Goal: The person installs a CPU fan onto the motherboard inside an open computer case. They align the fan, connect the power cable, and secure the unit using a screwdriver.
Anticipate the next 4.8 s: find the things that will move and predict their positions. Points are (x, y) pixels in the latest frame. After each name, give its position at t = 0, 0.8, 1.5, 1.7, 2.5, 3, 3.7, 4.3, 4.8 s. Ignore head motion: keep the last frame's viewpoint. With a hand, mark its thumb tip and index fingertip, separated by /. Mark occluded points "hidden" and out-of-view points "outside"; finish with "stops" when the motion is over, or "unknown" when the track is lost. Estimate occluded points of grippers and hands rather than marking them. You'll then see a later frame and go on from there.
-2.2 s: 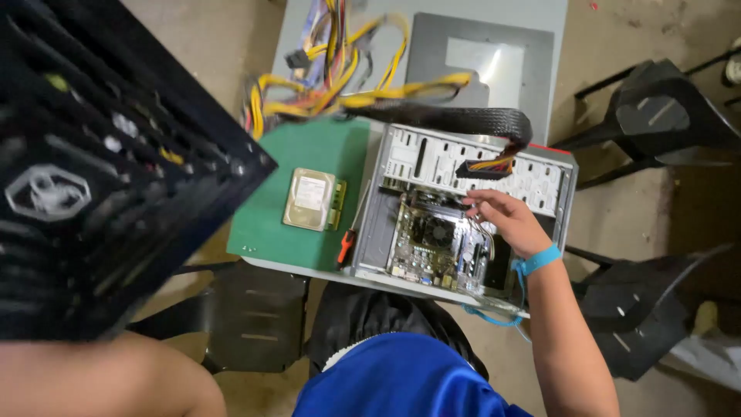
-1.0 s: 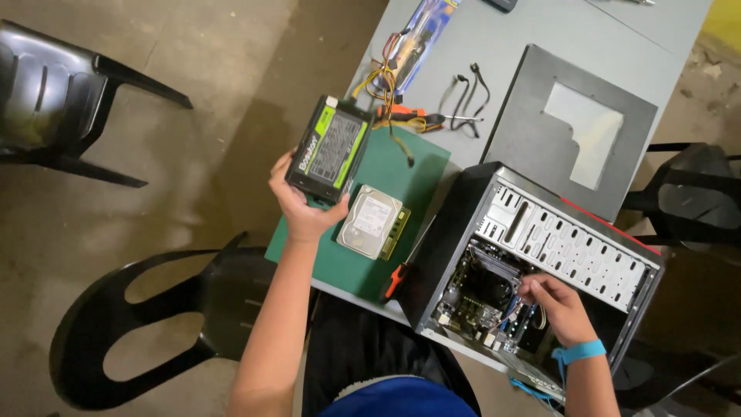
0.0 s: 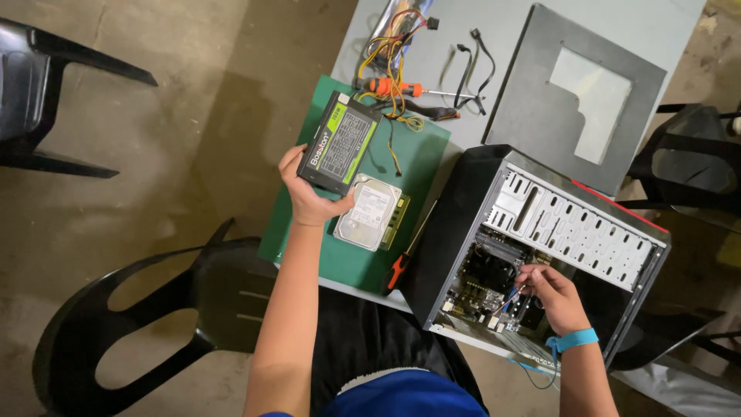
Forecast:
silver hard drive: (368, 212) (368, 212) (368, 212) (368, 212) (376, 187) (381, 165) (381, 165) (385, 175) (385, 175)
green RAM stick: (396, 222) (396, 222) (396, 222) (396, 222) (404, 203) (411, 186) (409, 183) (410, 189) (410, 189)
left hand: (357, 188)/(302, 156) (353, 185)/(307, 158) (367, 267)/(335, 220) (370, 264)/(382, 235) (386, 225)/(397, 219) (391, 205)/(403, 199) (391, 211)/(401, 196) (443, 271)/(436, 239) (458, 264)/(456, 239)
right hand: (536, 272)/(523, 269) (530, 273)/(519, 270) (525, 283)/(517, 279) (523, 290)/(516, 285) (523, 296)/(514, 292) (524, 299)/(517, 295) (537, 303)/(530, 296) (612, 346)/(642, 342) (610, 335)/(619, 328)

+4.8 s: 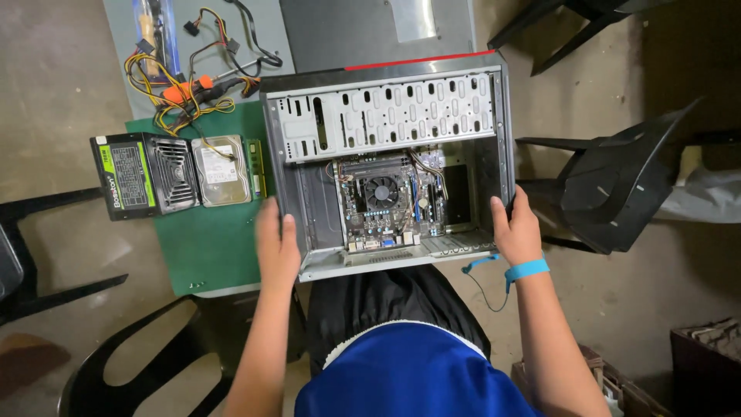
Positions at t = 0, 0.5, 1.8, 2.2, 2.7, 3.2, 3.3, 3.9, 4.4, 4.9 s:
left hand: (286, 219)/(271, 198) (366, 213)/(357, 175) (356, 198)/(359, 186) (356, 200)/(360, 186) (365, 223)/(363, 182) (378, 222)/(366, 184) (378, 220)/(366, 182) (382, 223)/(373, 184) stops
right hand: (493, 201)/(511, 187) (438, 203)/(443, 185) (386, 216)/(382, 181) (388, 215)/(382, 181) (407, 210)/(403, 179) (406, 198)/(402, 191) stops

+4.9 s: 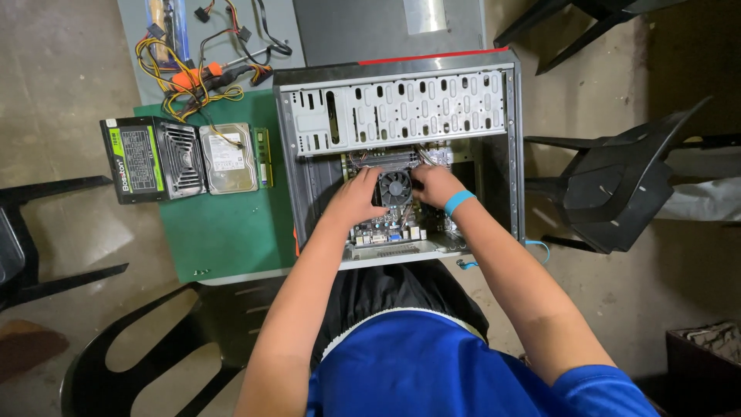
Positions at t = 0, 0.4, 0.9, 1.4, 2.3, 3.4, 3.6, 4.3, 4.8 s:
black CPU fan: (395, 186) (396, 186) (406, 187) (416, 190) (382, 206) (238, 222) (238, 218) (231, 220) (231, 220)
left hand: (386, 210)/(381, 171) (395, 205)/(383, 169) (407, 208)/(399, 169) (419, 217)/(415, 160) (361, 262)/(321, 200) (253, 226)/(214, 234) (257, 222)/(216, 229) (291, 229)/(286, 206) (334, 207)/(321, 198)
right hand: (413, 193)/(411, 178) (415, 190)/(409, 178) (423, 190)/(416, 176) (425, 210)/(416, 163) (384, 235)/(369, 178) (295, 285)/(277, 240) (311, 281)/(298, 236) (521, 213)/(529, 195) (507, 205)/(513, 190)

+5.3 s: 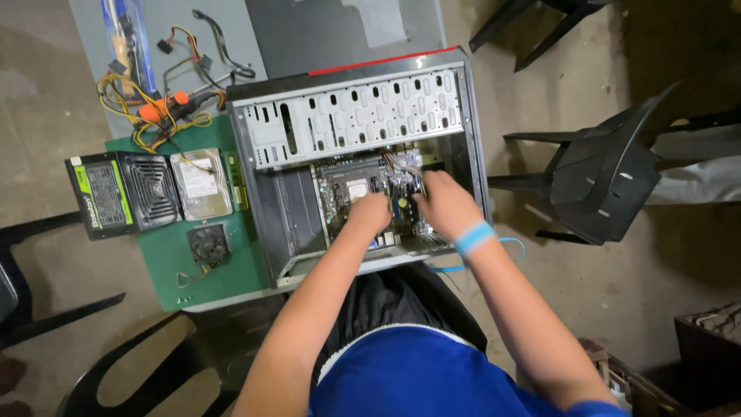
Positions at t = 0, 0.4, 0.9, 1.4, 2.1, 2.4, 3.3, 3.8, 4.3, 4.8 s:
left hand: (386, 216)/(381, 218) (412, 215)/(411, 213) (424, 228)/(425, 222) (383, 214)/(383, 212) (401, 171)/(406, 156) (401, 175)/(406, 162) (403, 215)/(400, 209) (406, 213)/(402, 210) (399, 212)/(401, 212) (412, 217)/(408, 209)
right hand: (420, 197)/(425, 180) (398, 166)/(411, 164) (415, 166)/(419, 157) (431, 154)/(429, 152) (424, 150)/(422, 143) (424, 180)/(426, 177) (475, 199)/(478, 192) stops

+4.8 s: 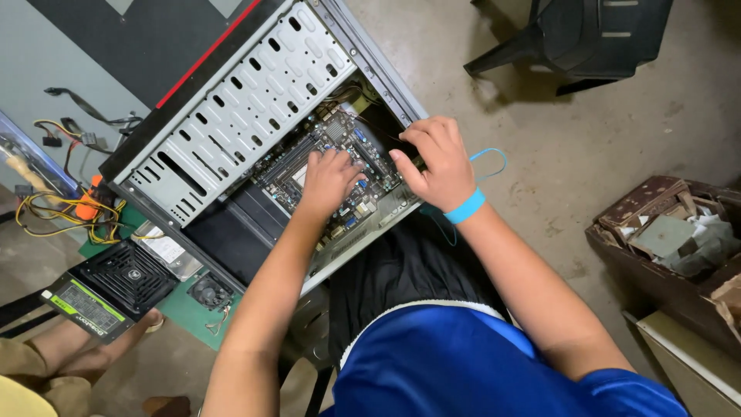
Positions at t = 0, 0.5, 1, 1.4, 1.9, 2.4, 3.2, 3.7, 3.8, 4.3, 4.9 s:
left hand: (368, 177)/(362, 169) (365, 179)/(358, 174) (365, 180)/(359, 179) (366, 180)/(359, 174) (366, 181)/(359, 162) (359, 171)/(357, 166) (362, 176)/(360, 167) (250, 258)/(230, 244) (206, 294)/(177, 287) (243, 291)/(225, 279) (240, 288)/(238, 271)

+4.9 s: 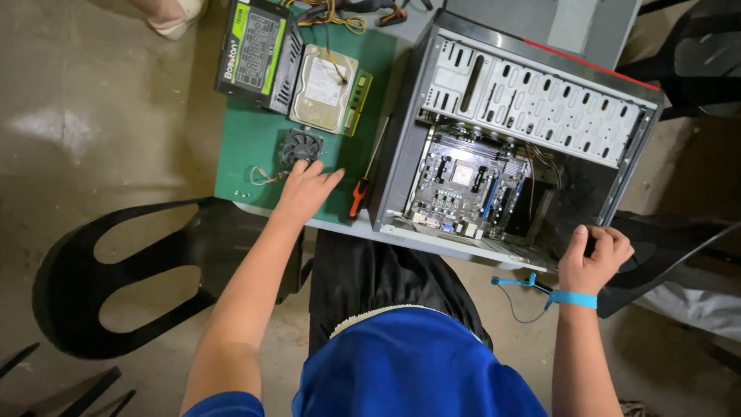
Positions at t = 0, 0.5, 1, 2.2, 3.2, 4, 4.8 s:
open computer case: (515, 141) (515, 141) (513, 149) (506, 153) (505, 153) (504, 149) (510, 146)
left hand: (317, 178)/(340, 168) (337, 166)/(340, 159) (386, 168)/(383, 152) (379, 169)/(377, 156) (381, 170)/(379, 157) (378, 167)/(373, 155) (399, 153)/(389, 133)
right hand: (583, 230)/(582, 236) (585, 229)/(582, 233) (622, 268)/(610, 267) (467, 282)/(461, 292) (472, 282)/(465, 302) (475, 287)/(469, 305) (618, 254)/(616, 253)

